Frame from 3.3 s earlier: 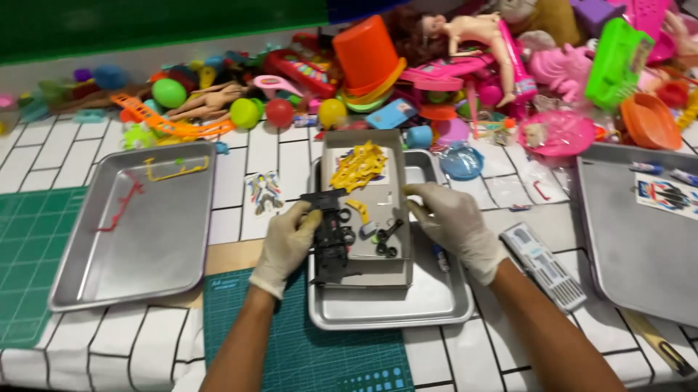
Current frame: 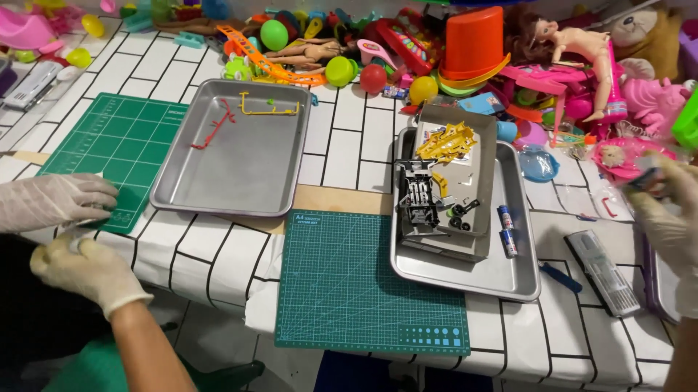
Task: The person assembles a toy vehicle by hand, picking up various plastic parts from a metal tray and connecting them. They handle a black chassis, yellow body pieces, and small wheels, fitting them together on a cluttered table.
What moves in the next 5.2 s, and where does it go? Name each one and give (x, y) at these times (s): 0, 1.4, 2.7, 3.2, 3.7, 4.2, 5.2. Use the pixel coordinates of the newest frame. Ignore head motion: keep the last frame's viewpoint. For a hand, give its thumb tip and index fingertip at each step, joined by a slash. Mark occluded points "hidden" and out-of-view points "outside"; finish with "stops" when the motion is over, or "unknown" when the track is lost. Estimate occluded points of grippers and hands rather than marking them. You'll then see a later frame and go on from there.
black toy car chassis: (418, 198) (418, 198) (418, 198) (411, 185) (478, 180) (497, 186) (510, 205)
colorful car sticker sheet: (648, 180) (359, 145) (351, 149) stops
left hand: (79, 243)/(62, 230) (374, 177)/(365, 156) (337, 147)/(336, 149) (330, 155)/(341, 158) (376, 163)/(376, 164) (388, 157)/(390, 158) (409, 172)/(408, 172)
right hand: (610, 195)/(625, 150) (546, 167)/(550, 157) (489, 185)/(488, 187) (484, 187)/(487, 192) (518, 167)/(518, 163) (514, 170)/(511, 165) (512, 177)/(508, 169)

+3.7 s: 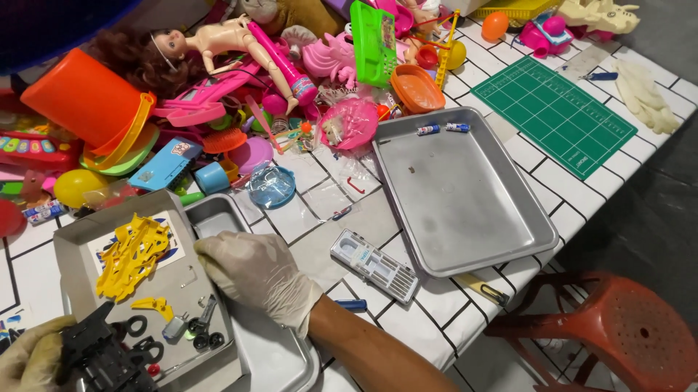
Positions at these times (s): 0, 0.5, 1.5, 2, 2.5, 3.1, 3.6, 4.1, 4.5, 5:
black toy car chassis: (104, 357) outside outside outside outside outside outside outside outside outside
left hand: (59, 336)/(73, 326) (53, 332)/(69, 321) (83, 341)/(86, 339) (78, 340)/(63, 328) (68, 342)/(62, 322) (59, 338)/(61, 323) (3, 340)/outside (48, 342)/(22, 308) (57, 346)/(32, 309) (71, 342)/(52, 313)
right hand: (195, 256)/(197, 246) (199, 257)/(197, 249) (199, 270)/(193, 259) (175, 327)/(164, 317) (157, 342)/(145, 330) (143, 362)/(132, 349) (194, 293)/(184, 286) (201, 276)/(181, 264) (204, 278)/(194, 269) (180, 310)/(161, 307)

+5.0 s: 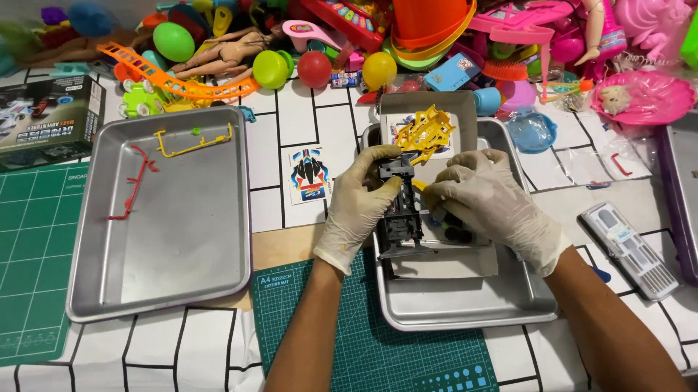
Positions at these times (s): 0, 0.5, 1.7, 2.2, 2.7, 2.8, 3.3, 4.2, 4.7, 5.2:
black toy car chassis: (399, 205) (402, 209) (403, 207) (404, 207) (432, 212) (436, 210) (440, 214) (438, 211) (408, 169) (428, 195)
left hand: (401, 185)/(401, 157) (396, 185)/(401, 156) (394, 190)/(401, 158) (398, 187)/(399, 155) (418, 193)/(430, 156) (427, 193)/(439, 164) (436, 193)/(441, 175) (437, 189)/(439, 181) (396, 162)/(338, 113) (421, 197)/(415, 158)
right hand: (444, 202)/(432, 192) (446, 205)/(434, 212) (438, 210)/(439, 202) (455, 176)/(454, 171) (449, 184)/(449, 177) (451, 185)/(452, 177) (442, 190)/(445, 182) (446, 188)/(447, 181) (447, 200)/(446, 189) (458, 196)/(457, 187)

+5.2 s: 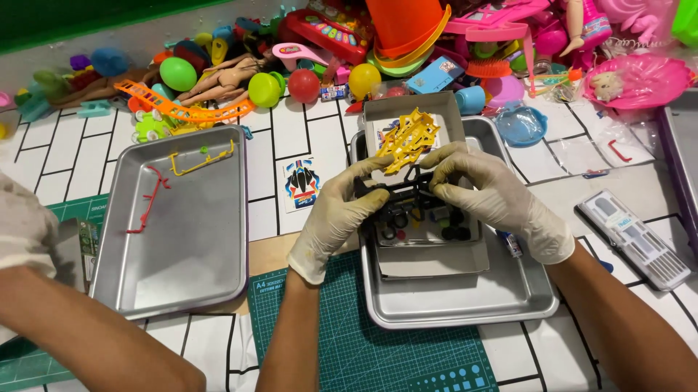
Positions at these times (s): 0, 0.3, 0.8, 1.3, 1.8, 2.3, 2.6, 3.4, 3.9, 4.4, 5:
black toy car chassis: (404, 191) (402, 180) (393, 154) (407, 160) (406, 164) (406, 159) (427, 169) (430, 178) (428, 177) (419, 195) (417, 201)
left hand: (392, 192)/(388, 157) (382, 180)/(382, 162) (395, 200)/(384, 170) (415, 197)/(422, 184) (419, 190)/(413, 192) (414, 190)/(418, 192) (419, 203)/(436, 194) (424, 209)/(399, 136) (427, 209)/(400, 139) (422, 196)/(406, 160) (413, 197)/(403, 173)
right hand: (434, 190)/(433, 182) (439, 182)/(438, 168) (451, 154)/(458, 137) (439, 170)/(435, 161) (422, 193)/(425, 179) (434, 175)/(433, 172) (451, 156)/(450, 150) (450, 162)/(449, 158) (448, 157)/(441, 154) (428, 180)/(418, 167) (425, 185)/(417, 174)

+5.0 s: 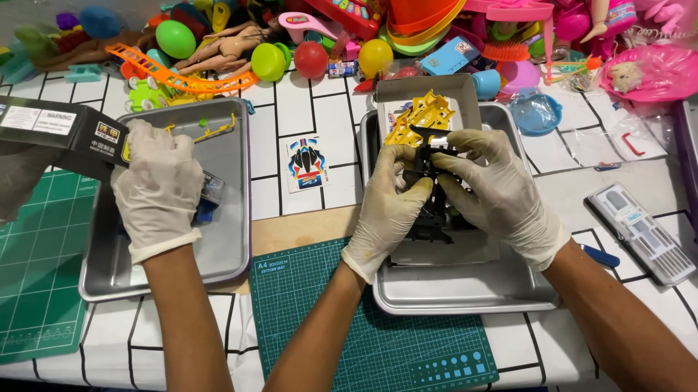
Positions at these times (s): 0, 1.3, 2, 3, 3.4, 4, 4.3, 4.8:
black toy car chassis: (431, 185) (435, 185) (437, 188) (429, 182) (395, 168) (419, 180) (424, 182) (437, 187)
left hand: (425, 181)/(416, 156) (433, 181)/(428, 149) (434, 187)/(426, 150) (423, 169)/(410, 137) (389, 153)/(371, 128) (420, 164)/(402, 132) (426, 168)/(409, 135) (430, 182)/(415, 146)
right hand: (440, 169)/(434, 157) (445, 167)/(443, 160) (442, 173)/(439, 159) (477, 139)/(482, 127) (467, 183)/(462, 177) (454, 162)/(449, 157) (455, 164)/(447, 159) (459, 153)/(457, 155)

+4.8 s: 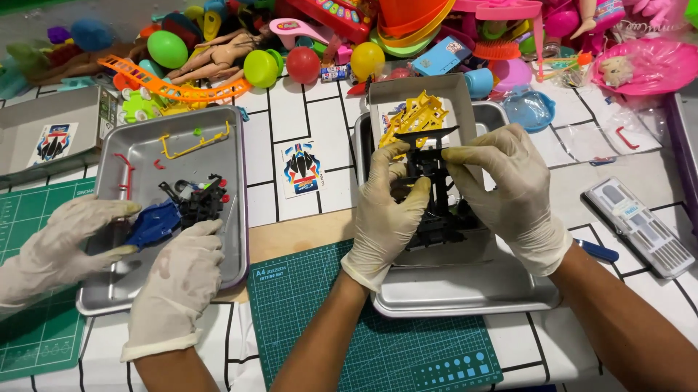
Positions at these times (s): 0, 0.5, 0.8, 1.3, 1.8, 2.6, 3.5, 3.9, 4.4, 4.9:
right hand: (452, 153)/(450, 154) (447, 159)/(449, 170) (445, 163)/(445, 171) (444, 167)/(440, 171) (440, 166)/(436, 163) (442, 176)/(436, 162) (444, 174)/(440, 163) (443, 176)/(439, 169) (447, 171)/(442, 172) (446, 173)/(444, 164)

